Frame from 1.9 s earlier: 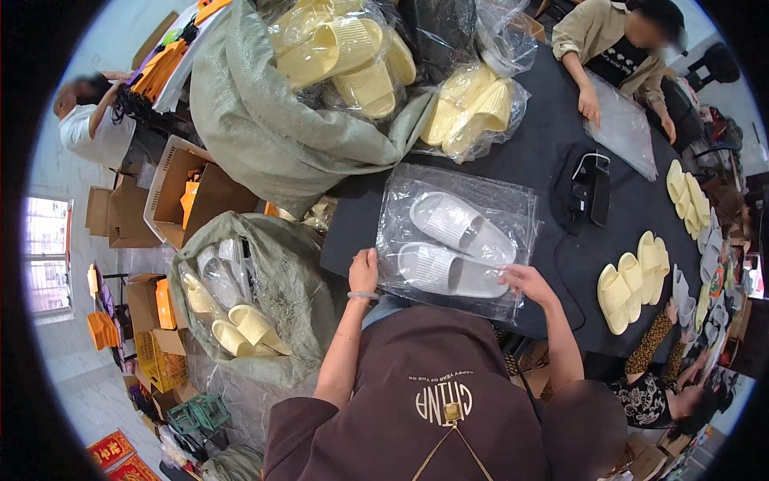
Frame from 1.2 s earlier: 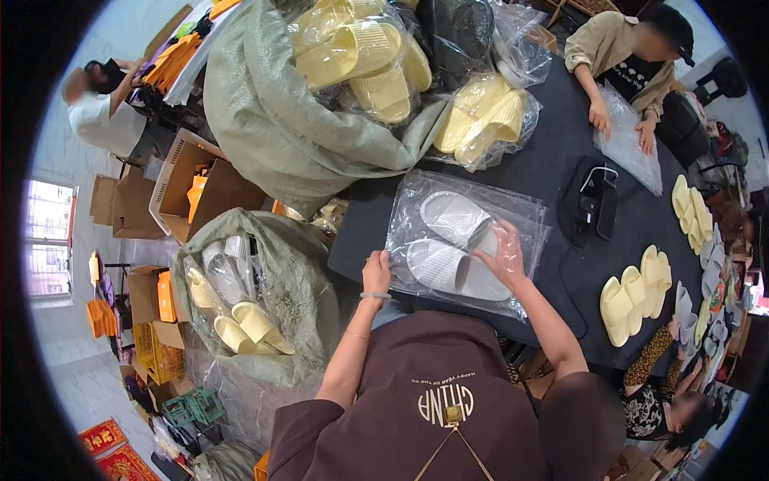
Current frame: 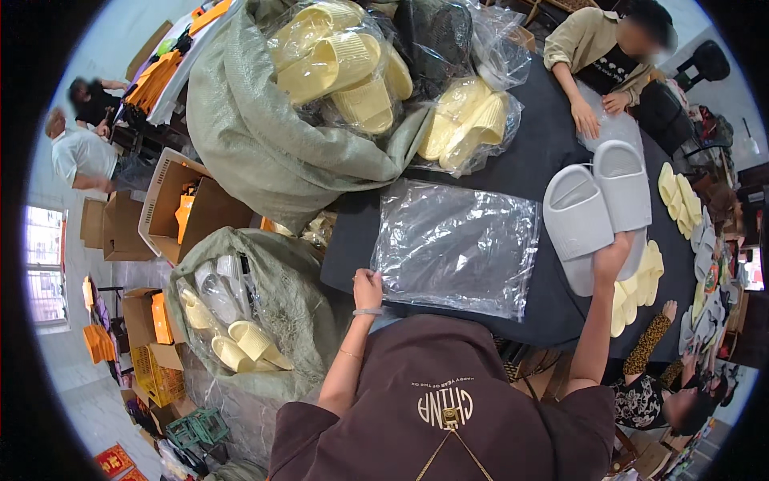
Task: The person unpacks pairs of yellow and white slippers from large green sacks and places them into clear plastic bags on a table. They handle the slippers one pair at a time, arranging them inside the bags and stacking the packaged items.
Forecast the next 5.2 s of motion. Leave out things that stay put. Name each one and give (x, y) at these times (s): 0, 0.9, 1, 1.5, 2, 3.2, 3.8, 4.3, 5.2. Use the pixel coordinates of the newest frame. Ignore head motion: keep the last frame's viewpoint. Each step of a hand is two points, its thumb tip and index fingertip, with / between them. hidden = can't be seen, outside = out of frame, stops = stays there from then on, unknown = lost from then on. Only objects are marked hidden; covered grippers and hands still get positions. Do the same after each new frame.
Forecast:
pair of white slippers: (597, 214) (484, 244) (495, 245) (484, 248) (477, 248) (475, 250) (427, 259) (445, 248) (621, 219)
left hand: (377, 273)/(370, 275) (382, 276)/(383, 277) (381, 278)/(382, 277) (382, 277)/(384, 273) (385, 266)/(378, 262) (386, 276)/(384, 269) (402, 297)/(394, 267) (402, 293)/(389, 260) (392, 306)/(380, 251)
right hand: (600, 225)/(610, 211) (484, 249)/(486, 237) (498, 246)/(502, 235) (485, 249)/(490, 237) (476, 254)/(485, 238) (479, 251)/(484, 237) (437, 257)/(432, 247) (445, 250)/(447, 238) (602, 219)/(591, 206)

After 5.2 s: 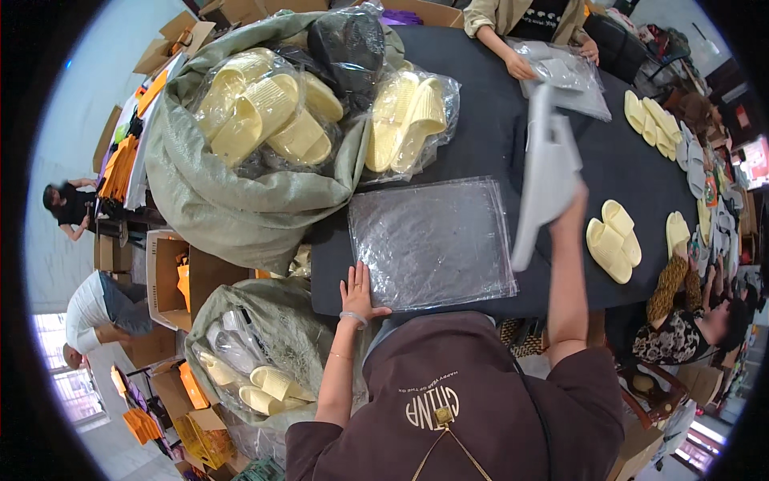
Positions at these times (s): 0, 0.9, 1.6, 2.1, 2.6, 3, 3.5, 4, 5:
pair of white slippers: (549, 174) (604, 257) (593, 273) (593, 273) hidden hidden hidden hidden hidden
green woven sack of slippers: (262, 355) (262, 355) (262, 355) (262, 355) (275, 350) (277, 346) (284, 340) (277, 346) (273, 345)
left hand: (389, 315)/(363, 266) (384, 314)/(360, 264) (353, 289)/(339, 277) (337, 349)/(331, 346) (356, 365)/(361, 368) (367, 376)/(365, 369) (376, 394)/(383, 388) (345, 418)/(347, 409) (207, 373)/(211, 375)
right hand: (568, 173)/(553, 163) (609, 267)/(610, 262) (580, 165)/(601, 158) (387, 255)/(376, 246) (316, 302)/(294, 278) (315, 284)/(313, 280) (305, 260)/(311, 249) (270, 276)/(271, 270) (234, 273)/(232, 270)

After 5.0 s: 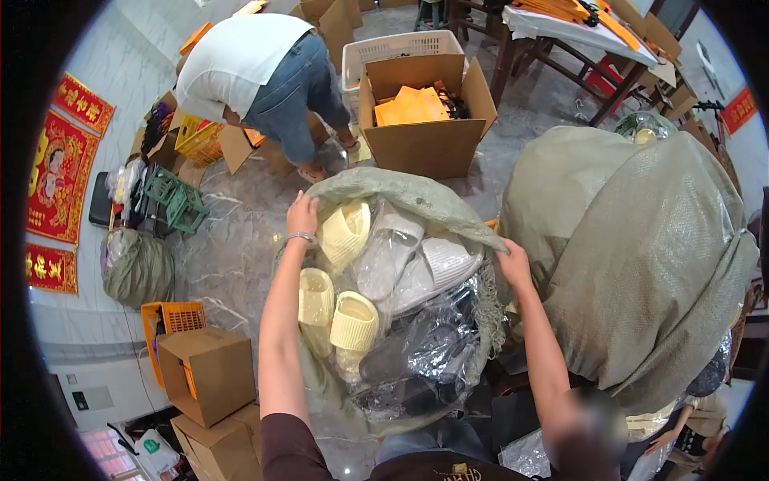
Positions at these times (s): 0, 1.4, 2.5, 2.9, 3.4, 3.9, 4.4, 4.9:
green woven sack of slippers: (396, 301) (402, 294) (396, 298) (407, 292) (390, 293) (384, 305) (383, 313) (396, 314)
left hand: (315, 197)/(311, 200) (313, 185)/(314, 185) (286, 198)/(293, 200) (299, 196)/(295, 187) (300, 261)/(289, 256) (275, 282)/(277, 281) (300, 366)/(304, 365) (391, 359)/(380, 331)
right hand: (497, 248)/(496, 238) (476, 175)/(465, 182) (456, 170)/(453, 172) (463, 178)/(459, 172) (466, 251)/(471, 229) (471, 306)/(479, 281) (481, 363)/(497, 339) (422, 402)/(423, 394)

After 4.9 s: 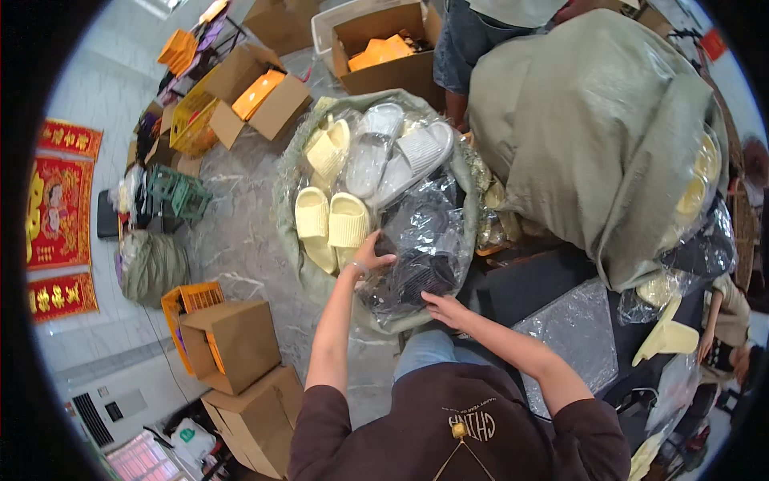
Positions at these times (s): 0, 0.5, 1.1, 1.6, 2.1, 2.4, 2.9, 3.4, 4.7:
pair of black slippers: (417, 255) (410, 250) (575, 366) (574, 365) (564, 353) (559, 347) (567, 359) stops
clear plastic bag: (417, 253) (412, 240) (567, 350) (565, 356) (557, 345) (553, 337) (555, 345) (568, 357) (568, 357)
left hand: (390, 256)/(378, 233) (378, 252)/(383, 235) (543, 389)/(548, 387) (566, 334)/(567, 325) (583, 292)/(578, 282) (578, 270)/(573, 267) (590, 290)/(588, 280) (480, 380)/(482, 377) (473, 356)/(475, 355)
right hand: (423, 293)/(425, 292) (461, 278)/(471, 256) (615, 361)/(621, 344) (597, 395)/(592, 392) (589, 387)/(583, 383) (585, 386)/(580, 382) (559, 427)/(570, 424) (541, 429)/(556, 428) (549, 440)/(556, 437)

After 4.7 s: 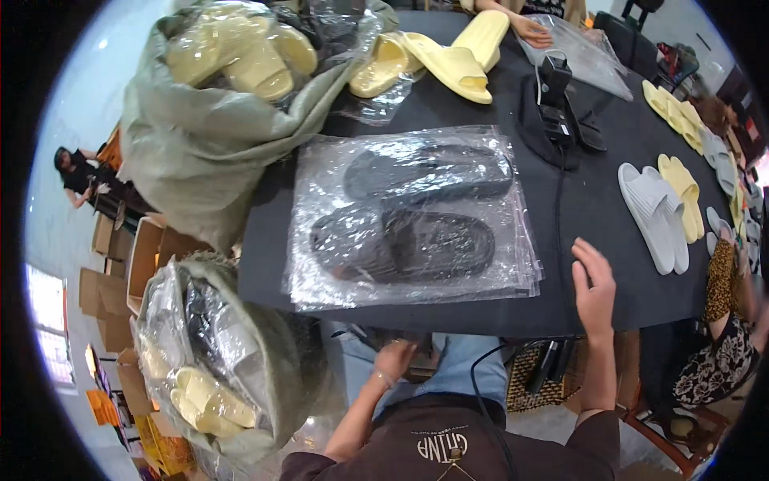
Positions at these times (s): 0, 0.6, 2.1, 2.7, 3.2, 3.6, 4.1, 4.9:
pair of black slippers: (411, 212) (411, 212) (404, 213) (523, 148) (410, 173) (407, 230) (441, 199) (477, 165)
left hand: (411, 351)/(412, 348) (300, 273)/(295, 279) (320, 264)/(304, 264) (364, 254)/(327, 220) (363, 243)/(341, 223) (359, 242)/(342, 211) (345, 191)/(327, 169) (345, 203)/(326, 182)
right hand: (578, 265)/(577, 249) (449, 222)/(439, 174) (426, 200)/(420, 181) (537, 151)/(540, 122) (438, 136)/(480, 131) (401, 207)/(432, 203) (437, 182)/(458, 159) (482, 144)/(508, 156)

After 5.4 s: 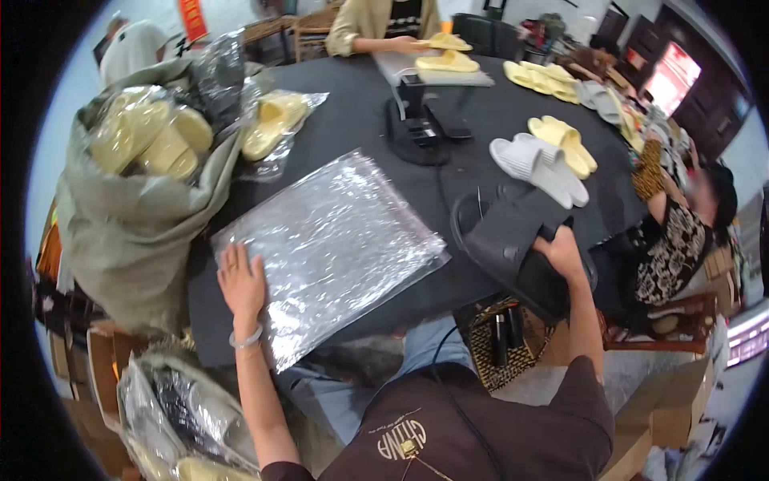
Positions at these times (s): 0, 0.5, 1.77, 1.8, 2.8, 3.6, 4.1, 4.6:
pair of black slippers: (523, 250) (535, 196) (486, 256) stops
bagged pair of white slippers: (231, 447) (231, 447) (231, 447) (231, 447) (231, 447) (225, 423) (154, 429) (219, 274)
left hand: (257, 261)/(240, 245) (258, 260)/(239, 246) (288, 336)/(290, 342) (319, 355)/(319, 364) (437, 366)/(424, 373) (248, 438)/(238, 450) (191, 474)/(180, 478) (212, 343)/(215, 325)
right hand: (530, 238)/(537, 227) (545, 191)/(556, 185) (309, 236)/(299, 237) (307, 237)/(297, 237) (304, 243)/(294, 243) (301, 248)/(291, 248) (298, 254)/(288, 253) (316, 297)/(297, 237)

